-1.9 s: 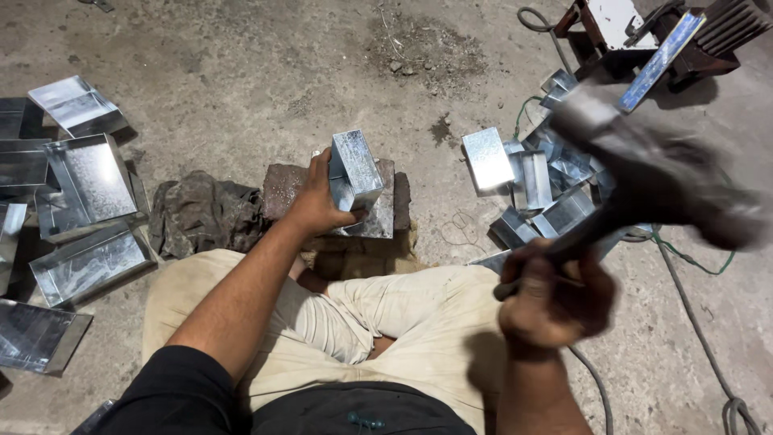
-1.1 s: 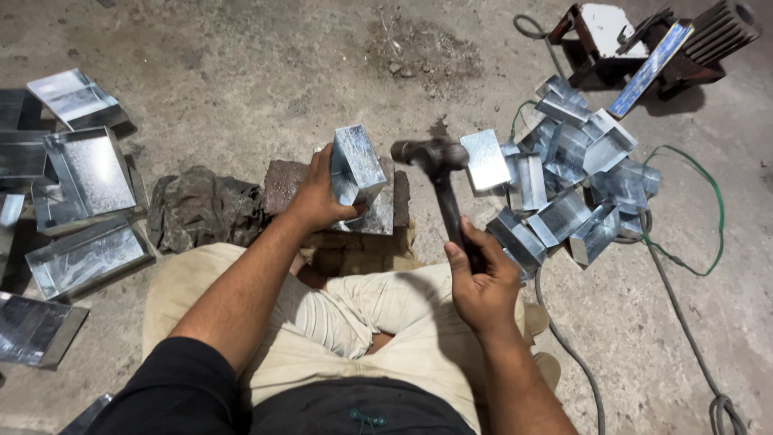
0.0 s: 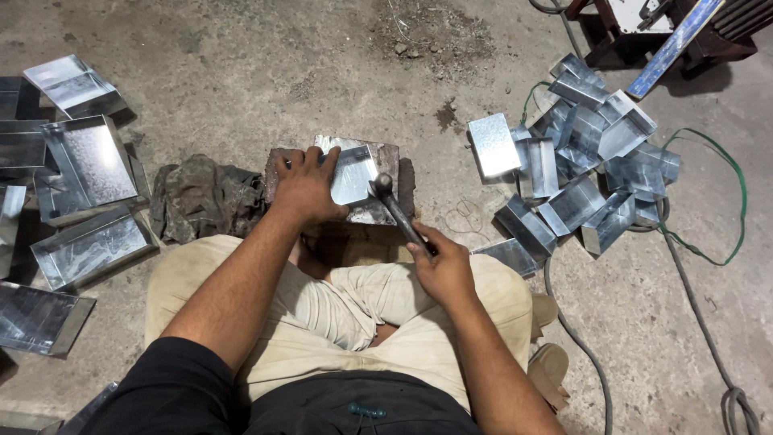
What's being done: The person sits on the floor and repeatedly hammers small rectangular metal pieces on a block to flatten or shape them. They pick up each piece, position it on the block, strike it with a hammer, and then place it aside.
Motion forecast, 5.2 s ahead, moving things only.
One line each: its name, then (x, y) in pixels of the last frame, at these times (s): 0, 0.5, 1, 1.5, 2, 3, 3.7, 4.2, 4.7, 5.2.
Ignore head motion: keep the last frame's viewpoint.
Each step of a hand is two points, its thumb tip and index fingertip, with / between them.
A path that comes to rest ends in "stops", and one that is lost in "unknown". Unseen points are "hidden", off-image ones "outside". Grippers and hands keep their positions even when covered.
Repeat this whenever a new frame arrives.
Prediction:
ball-peen hammer: (400, 215) (431, 221) (433, 219) (458, 183) (367, 155) (447, 201) (427, 192) (434, 199) (439, 196) (409, 203)
rectangular sheet-metal tray: (338, 178) (331, 187) (319, 202) (365, 176) (373, 180) (335, 207) (328, 201) (330, 208) (317, 178) (322, 178)
left hand: (343, 216)/(334, 148) (359, 194)/(328, 151) (303, 186)/(310, 171) (339, 182)/(328, 151) (347, 185)/(337, 157) (347, 182)/(351, 171) (340, 202)/(347, 160) (359, 234)/(351, 169) (333, 213)/(317, 146) (336, 214)/(322, 147)
right hand: (413, 247)/(417, 225) (430, 244)/(434, 231) (430, 244)/(435, 232) (463, 226)/(472, 194) (399, 201)/(390, 163) (439, 223)/(456, 200) (423, 220)/(434, 204) (427, 226)/(440, 201) (425, 220)/(438, 211) (406, 229)/(413, 207)

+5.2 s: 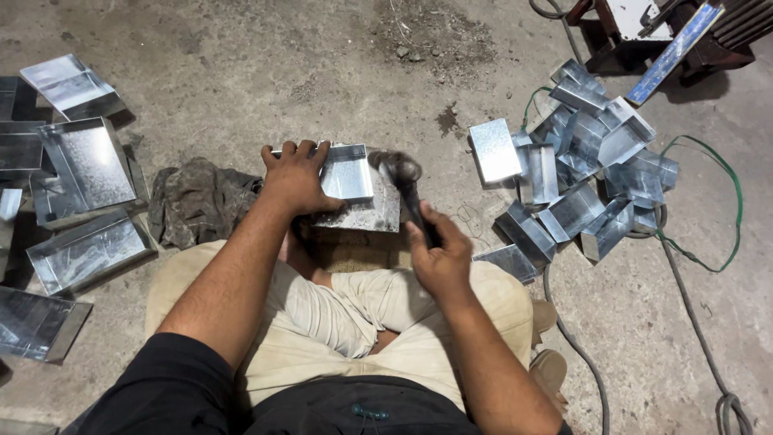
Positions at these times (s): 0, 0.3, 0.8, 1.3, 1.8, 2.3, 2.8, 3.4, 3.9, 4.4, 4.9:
ball-peen hammer: (412, 201) (414, 208) (535, 196) (397, 198) (409, 200) (707, 181) (466, 175) (439, 184) (439, 200) (414, 222) (521, 118)
rectangular sheet-metal tray: (324, 174) (330, 177) (315, 201) (312, 199) (317, 204) (356, 150) (358, 145) (358, 148) (337, 179) (334, 198) (371, 177)
left hand: (337, 210)/(325, 143) (331, 219)/(327, 147) (326, 191)/(308, 170) (323, 192)/(304, 166) (330, 201)/(312, 158) (361, 193)/(329, 127) (364, 191)/(325, 123) (357, 195)/(324, 122) (335, 218)/(328, 146) (337, 187)/(320, 165) (342, 180)/(331, 148)
right hand: (408, 227)/(415, 205) (418, 232)/(427, 207) (494, 220)/(516, 210) (406, 219)/(413, 199) (412, 227)/(419, 203) (598, 221)/(646, 203) (456, 216)/(469, 200) (438, 214)/(448, 191) (435, 228)/(442, 209) (417, 242)/(424, 222) (514, 170)/(529, 150)

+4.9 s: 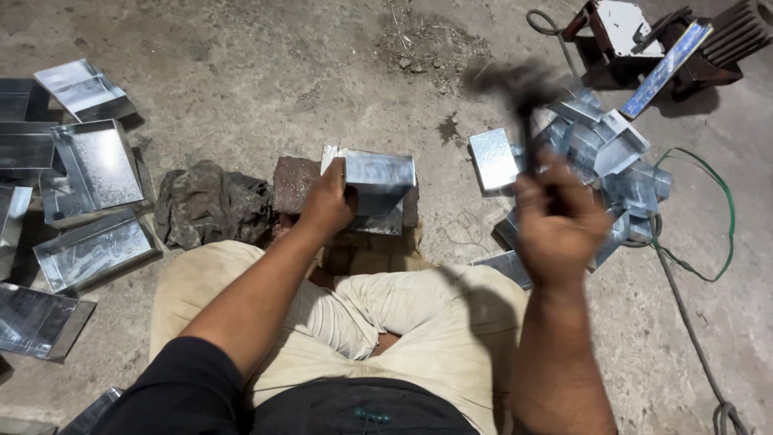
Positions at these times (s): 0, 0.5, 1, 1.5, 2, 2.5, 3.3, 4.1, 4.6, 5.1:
ball-peen hammer: (529, 130) (383, 149) (417, 155) (443, 212) (411, 228) (408, 230) (433, 219) (425, 180) (576, 137) (384, 143)
rectangular sheet-metal tray: (378, 185) (377, 183) (374, 179) (359, 179) (349, 175) (342, 177) (350, 207) (345, 231) (377, 188) (374, 189)
left hand: (350, 188)/(340, 156) (355, 189)/(347, 163) (351, 182)/(336, 152) (339, 175)/(328, 126) (317, 181)/(320, 160) (314, 178)/(314, 160) (335, 195)/(319, 186) (344, 209)/(323, 206) (348, 198)/(340, 163) (345, 195)/(338, 166)
right hand: (522, 180)/(537, 161) (399, 185)/(398, 153) (419, 191)/(429, 158) (441, 238)/(451, 216) (411, 250)/(415, 228) (411, 244)/(418, 225) (430, 244)/(440, 225) (421, 208)/(431, 188) (519, 199)/(554, 179) (390, 185)/(398, 154)

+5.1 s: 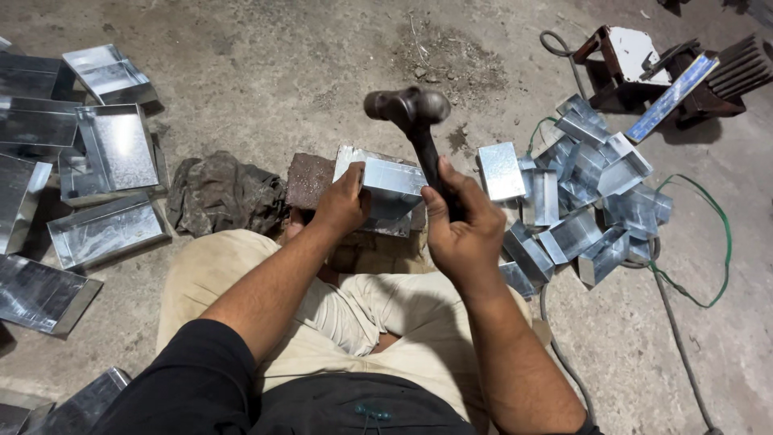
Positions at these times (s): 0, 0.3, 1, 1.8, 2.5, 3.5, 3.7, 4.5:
ball-peen hammer: (425, 147) (436, 176) (449, 208) (445, 220) (432, 218) (404, 214) (396, 248) (474, 239)
rectangular sheet-metal tray: (391, 191) (389, 195) (343, 184) (341, 175) (328, 210) (615, 207) (616, 158) (616, 158)
rectangular sheet-metal tray: (109, 233) (109, 233) (109, 233) (109, 233) (109, 233) hidden hidden (179, 189)
left hand: (365, 193)/(361, 165) (367, 191)/(367, 166) (360, 177)/(373, 167) (376, 202)/(363, 143) (356, 208)/(328, 171) (600, 252)/(645, 215) (433, 223)/(441, 186) (221, 240)/(212, 221)
right hand: (426, 188)/(437, 160) (438, 211)/(450, 186) (447, 232)/(458, 213) (445, 241)/(452, 224) (438, 244)/(444, 228) (398, 246)/(408, 216) (389, 249)/(400, 215) (469, 257)/(478, 244)

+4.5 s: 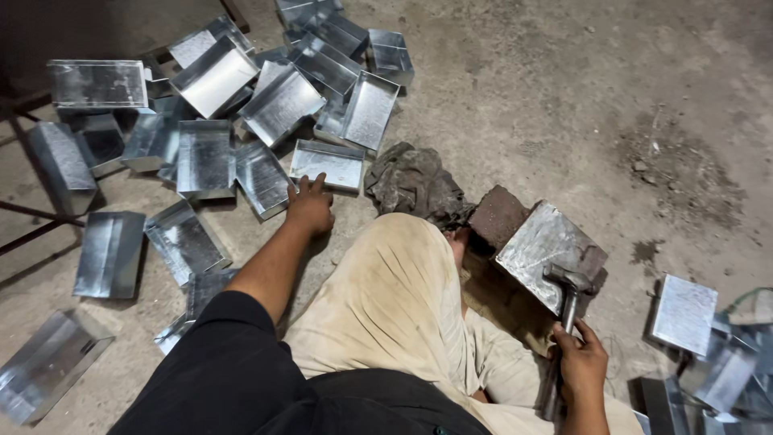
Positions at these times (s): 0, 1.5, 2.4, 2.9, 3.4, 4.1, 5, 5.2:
ball-peen hammer: (568, 312) (585, 252) (662, 268) (568, 244) (571, 250) (588, 257) (598, 271) (602, 274)
rectangular sheet-metal tray: (327, 166) (499, 203) (484, 216) (484, 207) (488, 217) (550, 195) (504, 219) (504, 221)
left hand: (330, 219)/(329, 200) (462, 225)/(468, 211) (490, 217)/(470, 181) (490, 205)/(476, 174) (486, 220)/(475, 170) (501, 235)/(520, 164) (491, 235)/(490, 183) (489, 198)/(485, 191)
right hand: (557, 328)/(569, 319) (566, 275)/(591, 258) (632, 293)/(672, 281) (556, 271)/(569, 253) (560, 271)/(576, 250) (579, 288)/(598, 262) (582, 293)/(606, 275) (584, 297)/(610, 279)

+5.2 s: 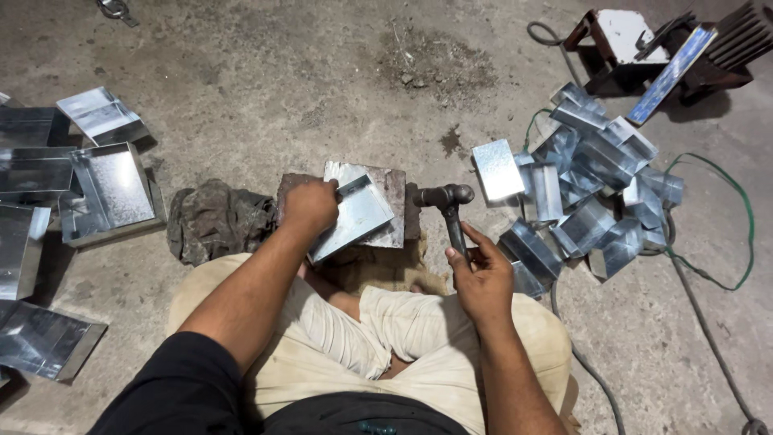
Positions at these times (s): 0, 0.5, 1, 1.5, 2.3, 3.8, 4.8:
ball-peen hammer: (453, 222) (522, 129) (417, 170) (442, 183) (430, 199) (427, 129) (426, 200)
rectangular sheet-metal tray: (349, 217) (381, 195) (380, 195) (345, 190) (334, 197) (378, 199) (335, 190)
left hand: (340, 195)/(335, 189) (355, 197)/(350, 170) (350, 204)/(357, 170) (353, 186)/(361, 177) (331, 186)/(331, 169) (346, 207)/(348, 172) (349, 187)/(360, 181)
right hand: (448, 251)/(462, 224) (502, 176)/(524, 151) (420, 202)/(429, 168) (440, 206)/(448, 186) (429, 216)/(436, 197) (417, 163)/(427, 152) (428, 219)/(436, 198)

